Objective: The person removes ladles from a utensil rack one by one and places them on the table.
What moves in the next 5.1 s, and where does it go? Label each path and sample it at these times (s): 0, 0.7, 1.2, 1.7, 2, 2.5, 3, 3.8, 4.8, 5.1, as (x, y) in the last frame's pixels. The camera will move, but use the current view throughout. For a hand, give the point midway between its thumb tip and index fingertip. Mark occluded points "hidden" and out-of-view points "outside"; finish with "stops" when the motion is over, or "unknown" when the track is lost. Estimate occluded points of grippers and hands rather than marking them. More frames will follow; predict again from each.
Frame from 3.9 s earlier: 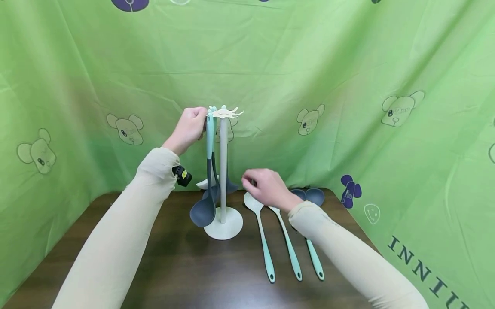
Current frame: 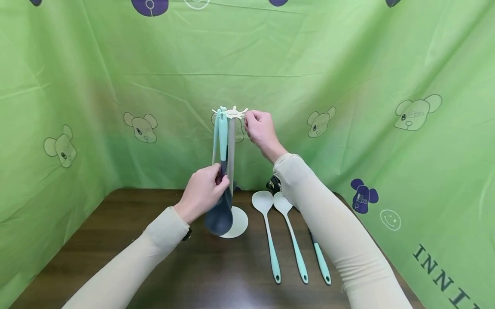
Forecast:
dark gray ladle with mint handle: (224, 173) (178, 188) (172, 201) (157, 207) (148, 212) (145, 223) (144, 232) (140, 234) (125, 229) (125, 229)
left hand: (225, 180) (183, 196) (177, 209) (162, 218) (153, 220) (147, 228) (147, 235) (148, 233) (134, 228) (135, 229)

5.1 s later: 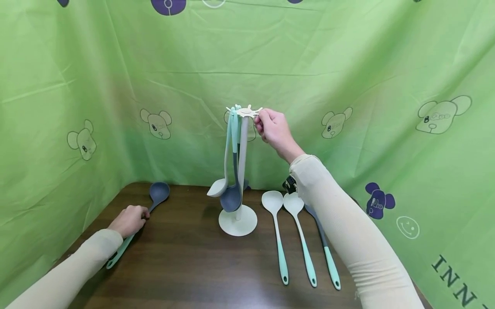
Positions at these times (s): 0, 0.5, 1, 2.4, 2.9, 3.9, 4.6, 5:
dark gray ladle with mint handle: (141, 221) (142, 220) (142, 221) (156, 195) stops
dark gray ladle with mint handle: (235, 160) (235, 160) (235, 160) (235, 160) (236, 160) (229, 168) (209, 173) (191, 181)
left hand: (149, 221) (150, 220) (150, 220) (229, 182) (243, 171) (235, 177) (214, 180) (198, 188)

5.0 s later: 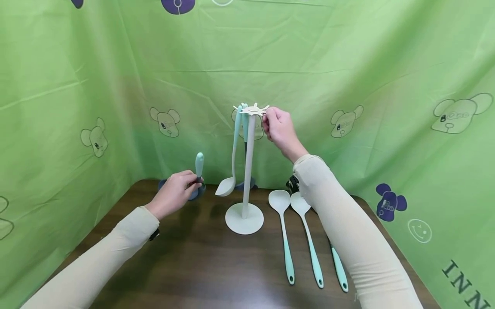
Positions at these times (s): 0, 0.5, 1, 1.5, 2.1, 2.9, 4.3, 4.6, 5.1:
dark gray ladle with mint handle: (198, 179) (192, 189) (191, 196) (187, 206) (181, 218) (175, 220) (167, 238) stops
left hand: (205, 186) (197, 194) (197, 203) (194, 210) (186, 218) (182, 217) (208, 194) (228, 172) (239, 165)

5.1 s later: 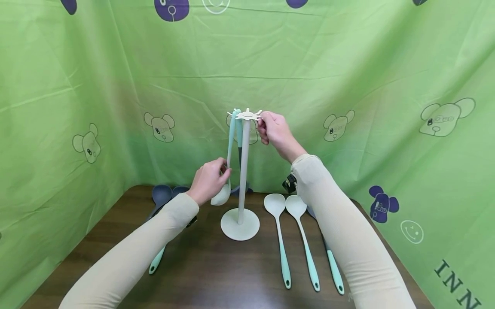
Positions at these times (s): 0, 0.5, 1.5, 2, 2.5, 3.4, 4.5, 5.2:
white ladle with mint handle: (229, 160) (230, 162) (210, 173) (209, 193) (205, 207) (200, 228) stops
left hand: (234, 169) (234, 170) (215, 182) (210, 200) (209, 213) (206, 225) stops

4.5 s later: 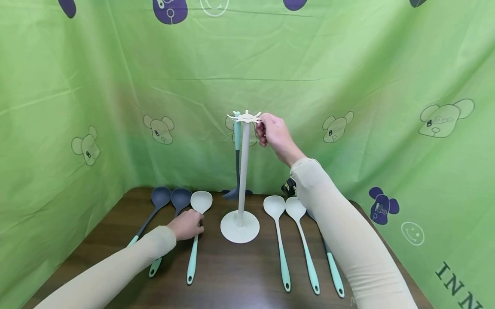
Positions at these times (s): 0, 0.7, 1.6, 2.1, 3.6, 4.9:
dark gray ladle with mint handle: (237, 157) (237, 157) (237, 157) (237, 157) (233, 155) (230, 200)
left hand: (206, 229) (208, 229) (206, 218) (233, 173) (239, 165) (233, 208)

